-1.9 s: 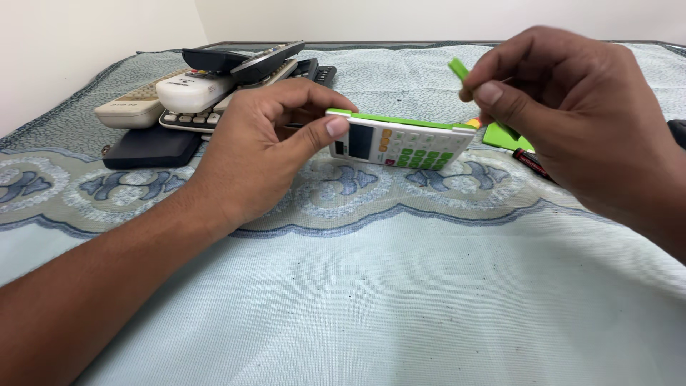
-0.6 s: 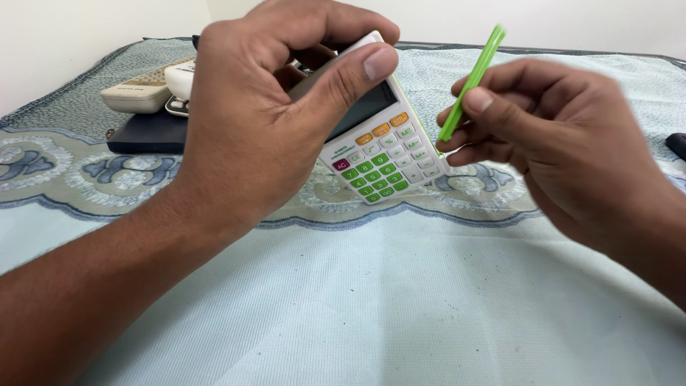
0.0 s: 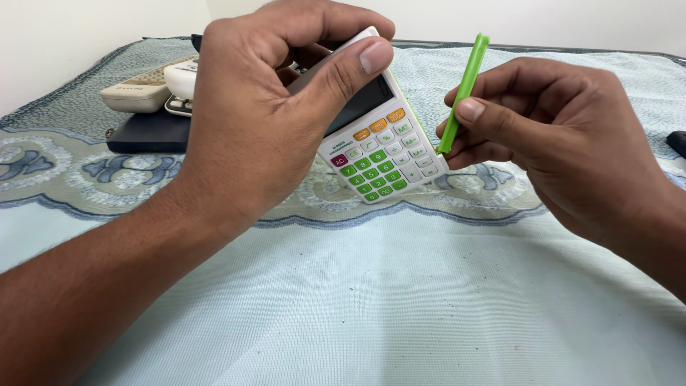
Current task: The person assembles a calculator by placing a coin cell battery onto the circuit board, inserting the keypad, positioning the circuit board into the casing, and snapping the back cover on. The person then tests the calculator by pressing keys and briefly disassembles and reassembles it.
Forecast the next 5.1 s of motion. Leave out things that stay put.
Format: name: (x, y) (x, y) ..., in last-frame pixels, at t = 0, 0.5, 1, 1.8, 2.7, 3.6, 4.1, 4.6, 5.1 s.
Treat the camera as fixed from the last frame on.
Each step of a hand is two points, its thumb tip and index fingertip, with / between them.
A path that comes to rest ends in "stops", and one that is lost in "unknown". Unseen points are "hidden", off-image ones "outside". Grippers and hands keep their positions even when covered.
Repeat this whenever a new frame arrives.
green calculator body with keypad: (373, 137) (380, 131) (400, 124) (404, 122) (411, 129) (415, 132) (416, 131) (402, 141) (379, 174)
white calculator front cover: (373, 137) (376, 133) (381, 129) (378, 130) (383, 134) (386, 136) (385, 135) (384, 140) (368, 169)
green plastic hinge strip: (463, 94) (424, 107) (419, 102) (406, 112) (411, 116) (415, 118) (416, 107) (410, 97) (415, 133)
left hand: (386, 50)/(387, 39) (386, 53)/(395, 47) (376, 38)/(391, 41) (365, 74)/(384, 61) (377, 66)/(402, 48) (377, 75)/(378, 73) (376, 67)/(382, 41) (362, 69)/(377, 52) (360, 83)/(374, 72)
right hand: (472, 105)/(455, 104) (441, 137)/(422, 112) (436, 134)/(421, 108) (419, 136)/(408, 126) (399, 99)/(397, 97) (399, 105)/(405, 111) (407, 90)/(400, 93) (408, 95)/(394, 89) (418, 120)/(396, 137)

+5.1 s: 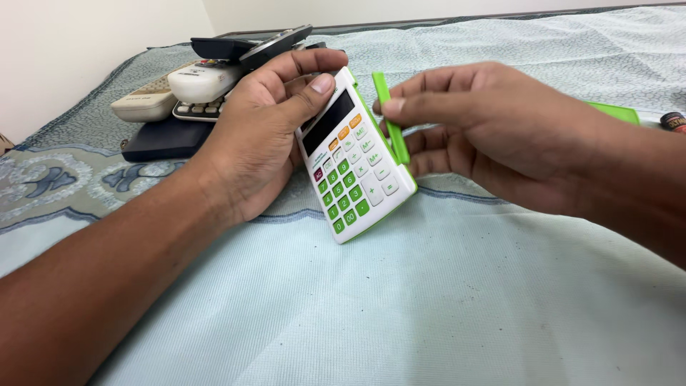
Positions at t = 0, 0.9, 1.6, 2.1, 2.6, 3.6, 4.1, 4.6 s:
green calculator body with keypad: (352, 161) (364, 176) (361, 172) (366, 169) (366, 169) (366, 169) (366, 169) (384, 177)
white calculator front cover: (352, 159) (367, 174) (365, 169) (367, 168) (366, 164) (474, 82) (473, 114) (473, 114)
green plastic hinge strip: (390, 118) (425, 149) (423, 167) stops
left hand: (333, 75)/(347, 62) (396, 215)/(367, 94) (345, 230)/(328, 95) (336, 231)/(320, 81) (339, 231)/(318, 77) (346, 225)/(333, 91) (369, 186)/(348, 86) (351, 156)/(352, 107)
right hand: (393, 105)/(377, 124) (424, 135)/(413, 110) (379, 237)/(359, 92) (374, 225)/(348, 82) (367, 228)/(347, 101) (461, 127)/(459, 30) (442, 112)/(427, 85) (395, 148)/(388, 130)

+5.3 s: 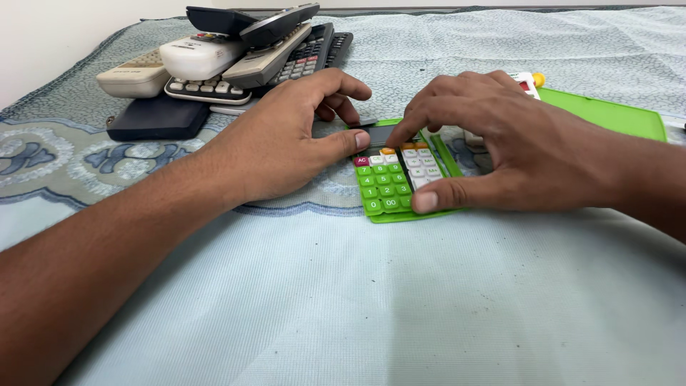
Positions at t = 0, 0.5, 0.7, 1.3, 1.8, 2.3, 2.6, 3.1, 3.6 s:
green calculator body with keypad: (399, 172) (401, 172) (401, 172) (401, 172) (401, 172) (411, 167) stops
green plastic hinge strip: (446, 157) (446, 157) (446, 157) (429, 107) (480, 118) (454, 144) (451, 146) (451, 148) (446, 159)
left hand: (362, 142)/(364, 98) (370, 139)/(367, 93) (394, 166)/(379, 69) (402, 96)/(399, 90) (452, 168)/(434, 80) (431, 222)/(410, 95) stops
right hand: (417, 212)/(399, 152) (454, 122)/(443, 96) (459, 125)/(458, 112) (456, 56)/(450, 62) (470, 68)/(465, 72) (460, 107)/(448, 103) (455, 116)/(446, 108) (455, 115)/(447, 109) (445, 141)/(440, 129)

